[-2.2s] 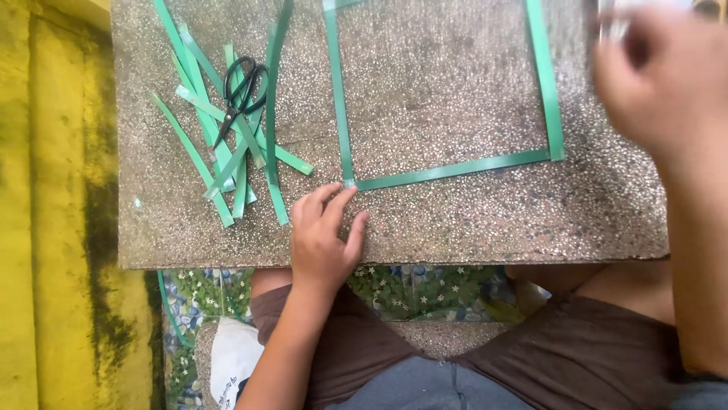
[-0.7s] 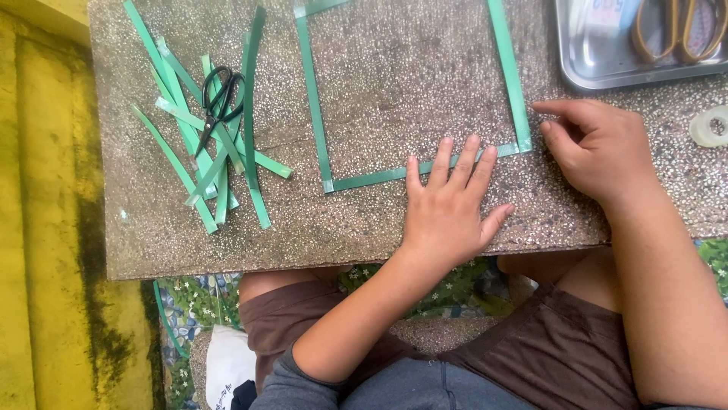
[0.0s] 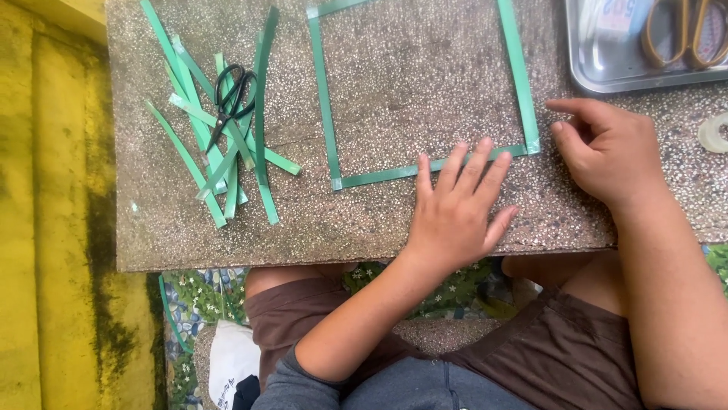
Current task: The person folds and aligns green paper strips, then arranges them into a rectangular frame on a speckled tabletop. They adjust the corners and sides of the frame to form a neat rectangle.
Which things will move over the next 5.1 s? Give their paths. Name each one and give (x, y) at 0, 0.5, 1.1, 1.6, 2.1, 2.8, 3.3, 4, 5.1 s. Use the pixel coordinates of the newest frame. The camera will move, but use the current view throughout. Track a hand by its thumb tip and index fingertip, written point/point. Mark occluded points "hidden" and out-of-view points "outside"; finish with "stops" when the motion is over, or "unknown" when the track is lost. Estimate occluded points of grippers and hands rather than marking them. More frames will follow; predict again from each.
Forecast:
black scissors: (226, 106) (226, 106) (226, 106) (226, 106) (226, 106) (226, 107) (226, 109) (130, 153) (292, 78)
bunch of green strips: (207, 131) (207, 131) (207, 131) (207, 131) (207, 131) (207, 131) (186, 97) (208, 133) (208, 133)
left hand: (516, 211)/(506, 154) (238, 118)/(226, 82) (233, 116)/(230, 94) (261, 118)/(280, 119) (281, 137)/(267, 134) (233, 126)/(217, 114) (221, 125)/(199, 106) (140, 169)/(106, 151) (286, 99)/(276, 77)
right hand: (558, 126)/(549, 104) (606, 97)/(596, 78) (631, 39)/(622, 25) (577, 57)/(573, 37) (570, 63)/(566, 43) (568, 63)/(556, 45) (569, 65)/(558, 48) (559, 66)/(553, 48) (562, 66)/(553, 48)

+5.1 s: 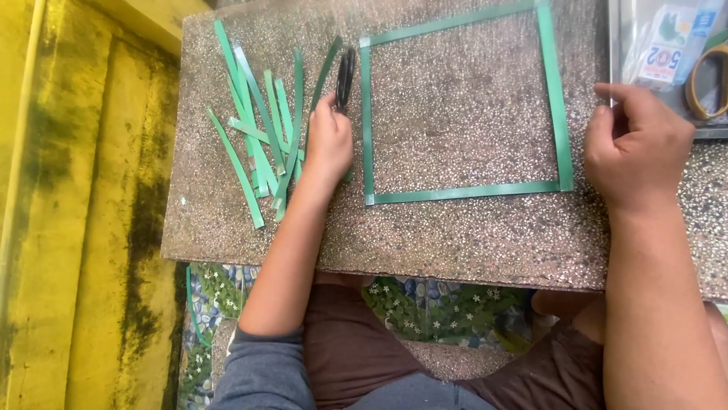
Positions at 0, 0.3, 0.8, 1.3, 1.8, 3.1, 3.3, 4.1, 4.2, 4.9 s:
black scissors: (342, 96) (296, 122) (335, 119) (315, 124) (317, 114) stops
dark green strip: (314, 105) (318, 98) (273, 133) (273, 133) (258, 116) (247, 131) (252, 135) (313, 129) (339, 128) (368, 114)
bunch of green strips: (262, 134) (253, 135) (254, 137) (253, 135) (248, 121) (250, 127) (250, 130) stops
left hand: (336, 115)/(329, 94) (297, 143)/(282, 120) (326, 137)/(319, 109) (314, 135)/(293, 116) (279, 129)/(265, 129) (247, 133)/(240, 133) (252, 135)/(239, 135) (322, 135)/(334, 115) (346, 140)/(357, 119) (373, 113)/(373, 109)
right hand: (605, 107)/(598, 89) (607, 106)/(600, 87) (606, 106)/(599, 87) (603, 105)/(596, 88) (600, 105)/(595, 89) (599, 105)/(590, 90) (597, 105)/(591, 90) (590, 106)/(583, 91) (588, 108)/(580, 93) (587, 109)/(575, 92)

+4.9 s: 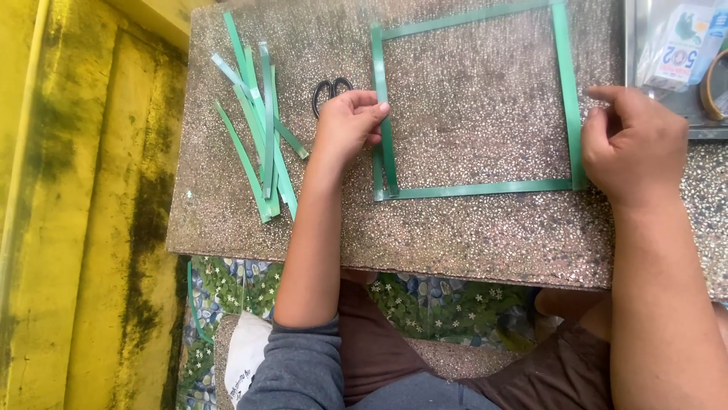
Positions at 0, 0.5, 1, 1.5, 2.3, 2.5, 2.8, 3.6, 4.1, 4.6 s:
left hand: (386, 111)/(386, 106) (397, 110)/(395, 104) (399, 108)/(391, 100) (396, 113)/(387, 102) (367, 125)/(366, 110) (385, 131)/(382, 106) (391, 136)/(387, 108) stops

